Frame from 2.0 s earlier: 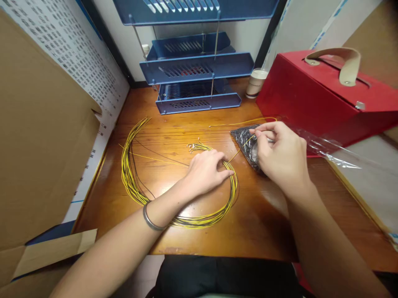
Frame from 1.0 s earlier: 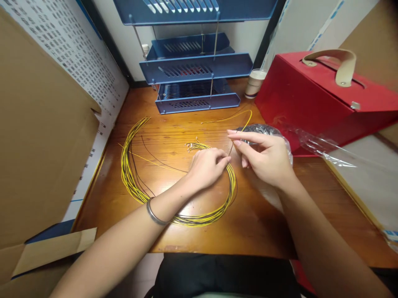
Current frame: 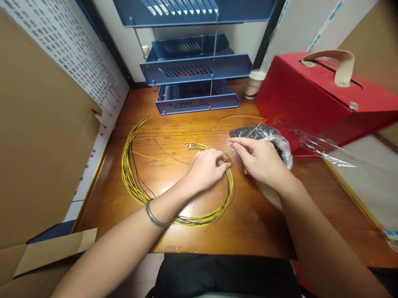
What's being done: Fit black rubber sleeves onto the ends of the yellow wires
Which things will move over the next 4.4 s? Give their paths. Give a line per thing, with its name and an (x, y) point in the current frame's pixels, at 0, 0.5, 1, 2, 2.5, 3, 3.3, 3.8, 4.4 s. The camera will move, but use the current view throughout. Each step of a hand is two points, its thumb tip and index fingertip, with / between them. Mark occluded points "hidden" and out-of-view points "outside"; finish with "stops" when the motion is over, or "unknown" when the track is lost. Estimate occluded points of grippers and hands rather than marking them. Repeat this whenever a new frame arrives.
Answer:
yellow and black wire pair: (248, 135) (239, 142) (250, 132) (260, 127) (267, 133) (272, 135) (272, 132) (271, 127) (263, 133)
left hand: (231, 164)/(226, 165) (230, 165)/(225, 164) (230, 165)/(226, 162) (229, 164)/(225, 165) (229, 164)/(224, 164) (229, 164)/(224, 164) (229, 163)/(225, 164) (229, 165)/(225, 159) (221, 150)/(223, 162)
right hand: (235, 145)/(227, 141) (242, 141)/(234, 138) (236, 144)/(231, 138) (242, 136)/(238, 128) (237, 146)/(228, 142) (232, 149)/(229, 134) (232, 155)/(225, 145) (267, 126)/(268, 121) (266, 132)/(268, 126)

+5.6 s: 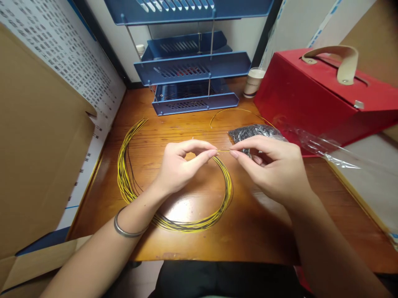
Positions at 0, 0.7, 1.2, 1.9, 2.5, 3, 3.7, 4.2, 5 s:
yellow and black wire pair: (228, 151) (233, 147) (225, 153) (227, 155) (226, 157) (243, 157) (243, 158) (243, 160) (245, 158)
left hand: (218, 154)/(216, 153) (217, 150)/(214, 151) (222, 156)/(221, 156) (223, 159)/(221, 158) (221, 156)/(219, 164) (212, 153)/(218, 145) (215, 161)/(223, 159) (216, 162)/(217, 162) (213, 155)/(219, 148)
right hand: (235, 152)/(231, 155) (239, 148)/(237, 150) (227, 156)/(225, 159) (230, 156)/(227, 161) (228, 158)/(223, 163) (229, 157)/(226, 163) (226, 158)/(224, 164) (225, 162)/(222, 166) (228, 159)/(226, 164)

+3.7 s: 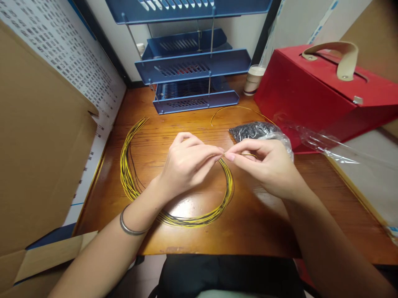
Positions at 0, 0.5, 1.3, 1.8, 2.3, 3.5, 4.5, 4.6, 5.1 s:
left hand: (216, 157)/(224, 156) (217, 158)/(218, 159) (214, 152)/(220, 144) (216, 158)/(224, 158) (223, 154)/(217, 170) (217, 154)/(216, 155) (220, 148)/(213, 165) (214, 142)/(209, 163) (214, 153)/(221, 150)

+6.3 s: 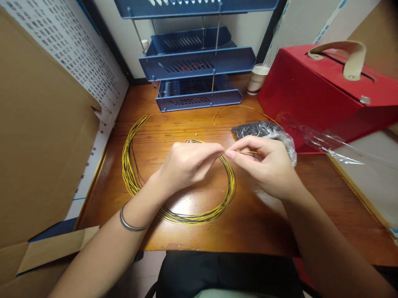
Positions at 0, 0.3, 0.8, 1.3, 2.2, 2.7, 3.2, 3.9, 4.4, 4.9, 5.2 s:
left hand: (218, 155)/(224, 153) (218, 156)/(222, 156) (220, 155)/(219, 157) (218, 152)/(213, 159) (218, 153)/(224, 150) (218, 154)/(220, 152) (220, 151)/(215, 159) (215, 152)/(221, 150) (214, 154)/(223, 153) stops

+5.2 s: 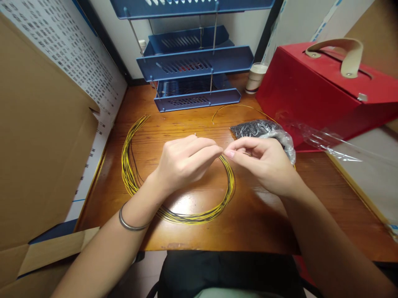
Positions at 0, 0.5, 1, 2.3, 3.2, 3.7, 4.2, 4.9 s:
yellow and black wire pair: (245, 151) (245, 155) (241, 156) (243, 152) (246, 152) (238, 158) (244, 152) (245, 151)
left hand: (216, 154)/(221, 154) (218, 154)/(217, 157) (216, 154)/(214, 160) (217, 152)/(221, 149) (220, 153)/(219, 157) (218, 155)/(214, 159) (215, 145)/(215, 144) (213, 154)/(220, 152)

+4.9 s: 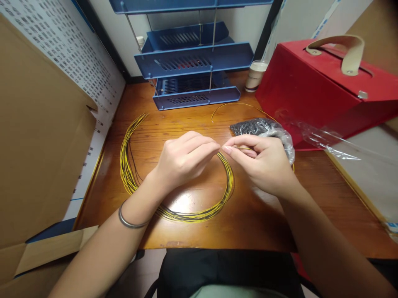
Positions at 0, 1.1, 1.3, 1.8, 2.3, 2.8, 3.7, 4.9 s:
left hand: (211, 152)/(219, 150) (211, 152)/(218, 146) (213, 153)/(219, 149) (216, 153)/(218, 154) (219, 151)/(213, 158) (218, 156)/(224, 150) (216, 150)/(212, 157) (214, 156)/(221, 151)

